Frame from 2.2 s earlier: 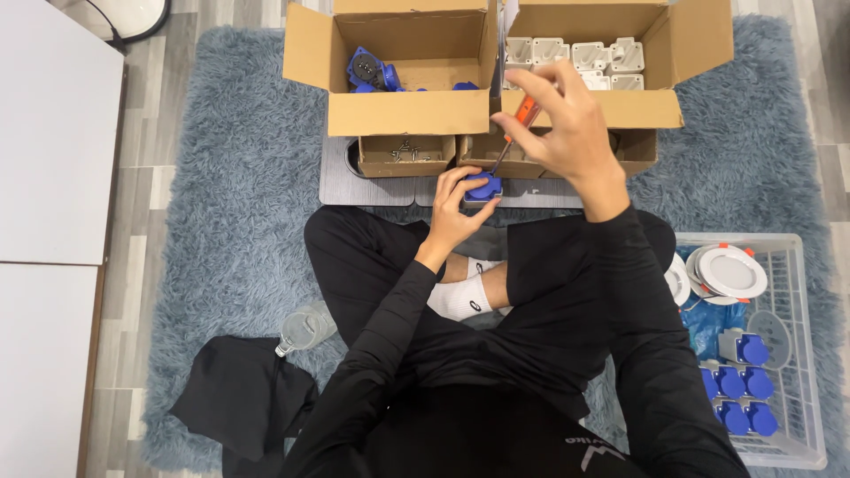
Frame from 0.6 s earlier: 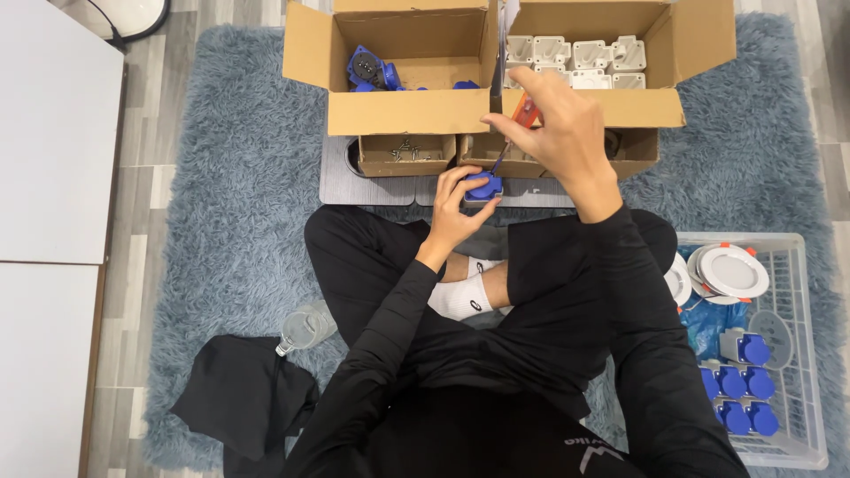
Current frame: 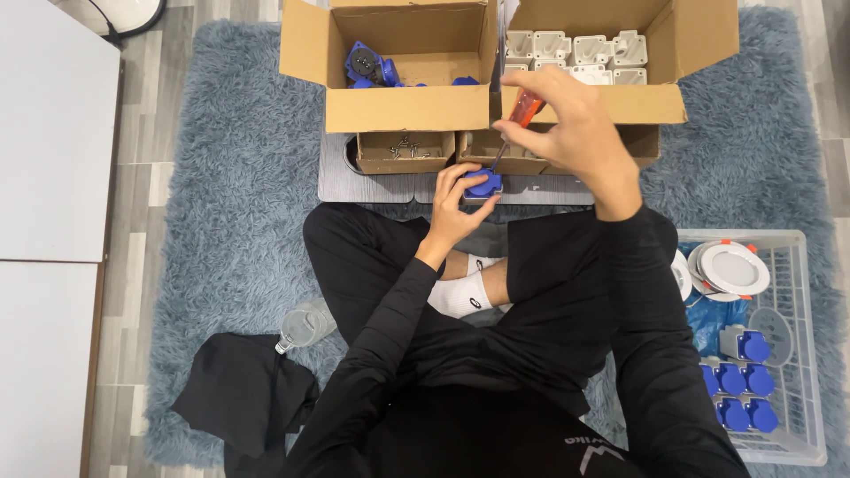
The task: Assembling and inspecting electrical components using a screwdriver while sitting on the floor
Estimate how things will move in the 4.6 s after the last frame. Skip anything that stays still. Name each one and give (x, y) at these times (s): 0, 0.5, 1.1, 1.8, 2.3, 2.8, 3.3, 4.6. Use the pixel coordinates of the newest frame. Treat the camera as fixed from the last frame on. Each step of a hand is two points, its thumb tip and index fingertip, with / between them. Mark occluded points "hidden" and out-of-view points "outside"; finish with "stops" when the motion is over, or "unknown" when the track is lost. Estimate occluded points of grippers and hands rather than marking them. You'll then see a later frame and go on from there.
orange-handled screwdriver: (521, 118) (520, 127) (523, 132) (479, 145) (483, 150) (505, 148) (525, 147) (534, 150)
left hand: (495, 196)/(486, 178) (495, 197)/(485, 180) (494, 199)/(485, 181) (501, 214)/(489, 188) (503, 214)/(486, 188) (495, 211)/(477, 187) (462, 183)/(441, 166) (432, 158)/(432, 153)
right hand: (502, 124)/(506, 79) (526, 145)/(501, 70) (507, 123)/(520, 71) (476, 149)/(494, 131) (483, 152)/(500, 136) (529, 143)/(550, 131) (569, 138)/(587, 132) (584, 140)/(599, 132)

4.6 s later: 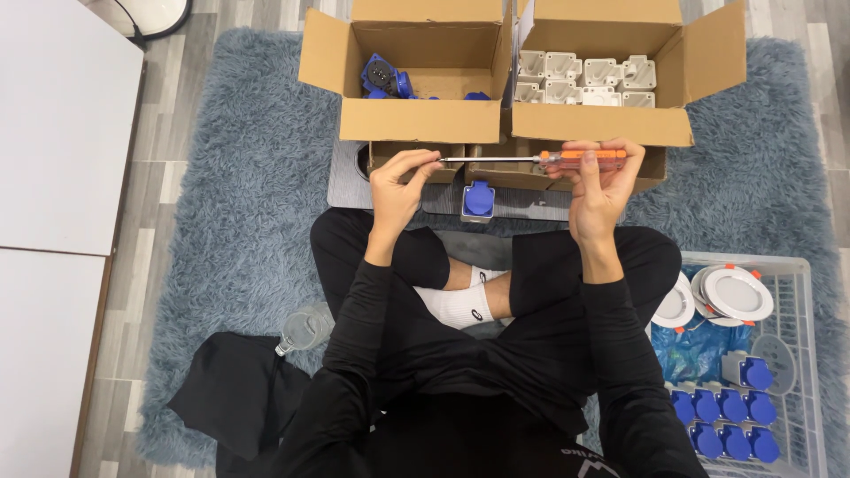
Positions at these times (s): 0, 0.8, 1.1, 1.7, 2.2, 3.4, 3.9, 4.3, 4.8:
orange-handled screwdriver: (542, 159) (544, 163) (545, 163) (555, 158) (576, 155) (509, 137) (503, 146) stops
small metal screw: (441, 159) (442, 167) (440, 165) (450, 178) (471, 196) hidden hidden hidden hidden
left hand: (440, 162)/(440, 157) (437, 170)/(436, 162) (435, 170)/(433, 162) (450, 183)/(446, 175) (470, 208)/(468, 197) (482, 218)/(468, 193) stops
right hand: (593, 152)/(608, 145) (594, 157)/(613, 145) (595, 158)/(616, 146) (578, 157)/(622, 120) (593, 145)/(663, 95) (501, 136)/(516, 91) (501, 159)/(490, 103) (486, 139)/(495, 100) (511, 160)/(493, 98)

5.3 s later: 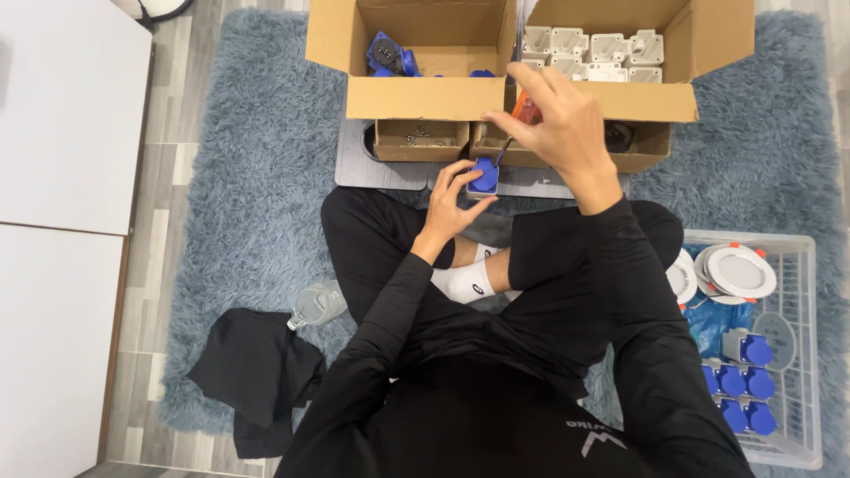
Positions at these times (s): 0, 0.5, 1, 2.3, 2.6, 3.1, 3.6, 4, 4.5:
orange-handled screwdriver: (521, 114) (513, 114) (516, 124) (533, 137) (527, 127) (485, 137) (490, 137) (522, 123) (526, 127)
left hand: (494, 198)/(478, 172) (494, 200)/(479, 174) (494, 201)/(481, 175) (495, 202)/(484, 178) (495, 202)/(485, 178) (498, 205)/(489, 179) (463, 162)/(450, 140) (441, 137)/(428, 121) (433, 134)/(433, 128)
right hand: (486, 107)/(513, 63) (503, 122)/(500, 73) (530, 135)/(505, 80) (517, 130)/(541, 95) (540, 130)/(578, 98) (493, 141)/(512, 123) (500, 141)/(517, 121) (550, 120)/(573, 103) (565, 118)/(587, 105)

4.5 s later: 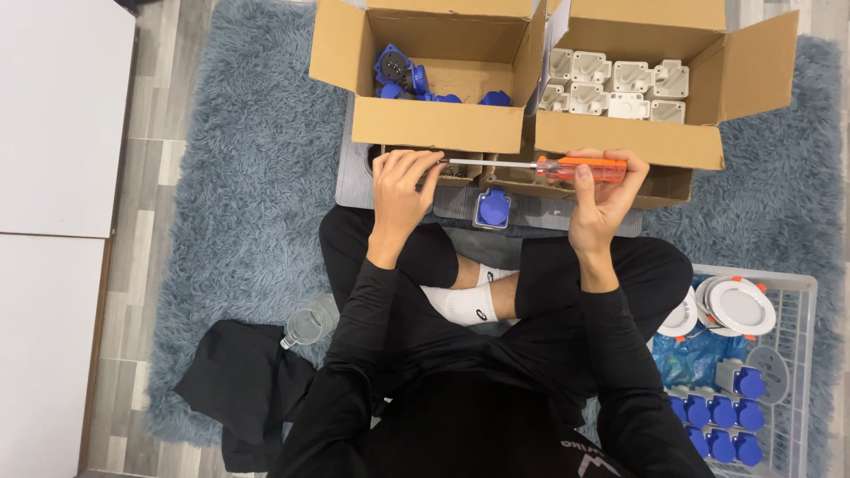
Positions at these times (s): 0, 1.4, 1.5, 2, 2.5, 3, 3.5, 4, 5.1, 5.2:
orange-handled screwdriver: (542, 167) (549, 170) (556, 169) (516, 189) (454, 182) (451, 170) (472, 190) (479, 200) stops
blue-capped socket with white base: (493, 208) (493, 208) (493, 208) (493, 208) (493, 208) (487, 189) (487, 204) stops
small metal screw: (444, 161) (452, 174) (457, 178) (461, 193) (467, 213) hidden hidden hidden hidden hidden
left hand: (443, 161)/(443, 156) (448, 175)/(455, 168) (455, 180)/(460, 172) (505, 211)/(514, 182) (460, 193)/(452, 156) (455, 184)/(436, 151) (480, 203)/(484, 176) (479, 206)/(492, 182) (484, 212)/(497, 187) (499, 220)/(501, 185)
right hand: (583, 163)/(608, 153) (584, 169)/(616, 141) (593, 166)/(632, 135) (498, 203)/(534, 162) (522, 186)/(537, 159) (481, 217)/(490, 185) (472, 221)/(486, 200) stops

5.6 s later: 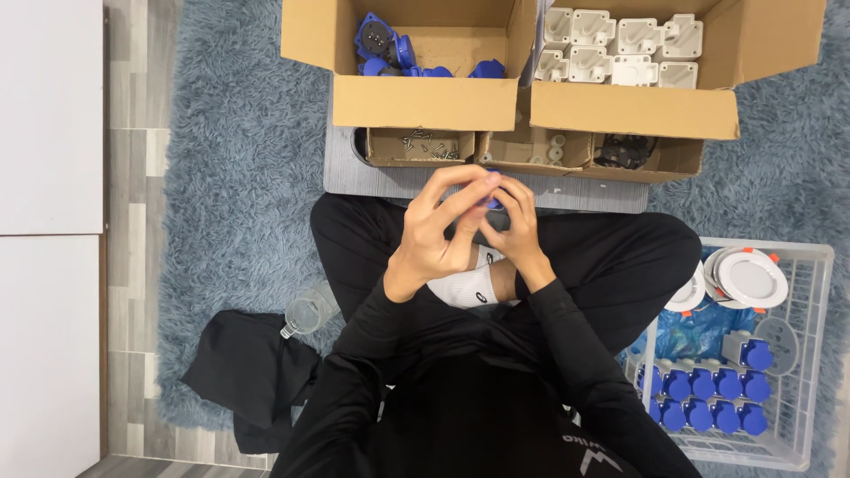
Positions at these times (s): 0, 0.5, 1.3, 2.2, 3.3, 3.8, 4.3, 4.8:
left hand: (487, 204)/(500, 176) (501, 212)/(503, 181) (489, 204)/(504, 175) (505, 209)/(504, 179) (503, 204)/(501, 173) (480, 199)/(504, 170) stops

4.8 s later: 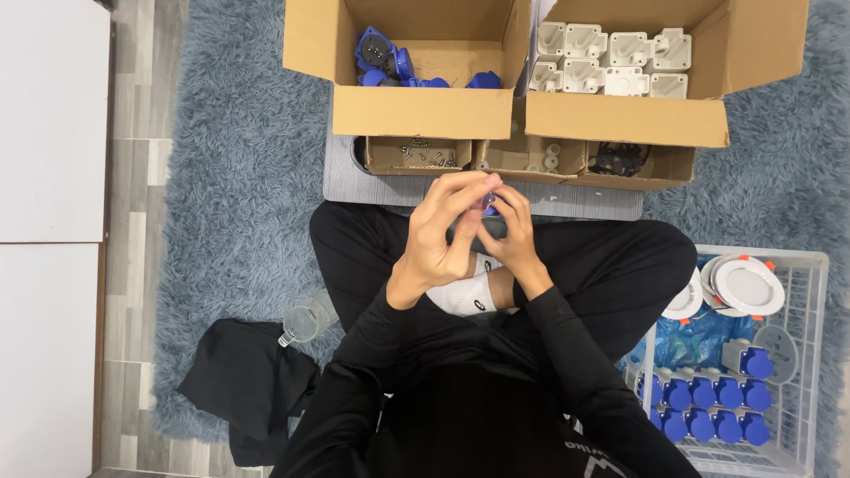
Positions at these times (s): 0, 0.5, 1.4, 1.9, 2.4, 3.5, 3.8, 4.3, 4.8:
left hand: (477, 208)/(498, 178) (479, 208)/(500, 178) (495, 211)/(500, 183) (498, 217)/(497, 188) (501, 221)/(497, 188) (494, 220)/(491, 191) (483, 222)/(496, 190) (476, 217)/(490, 189) (475, 215)/(487, 186)

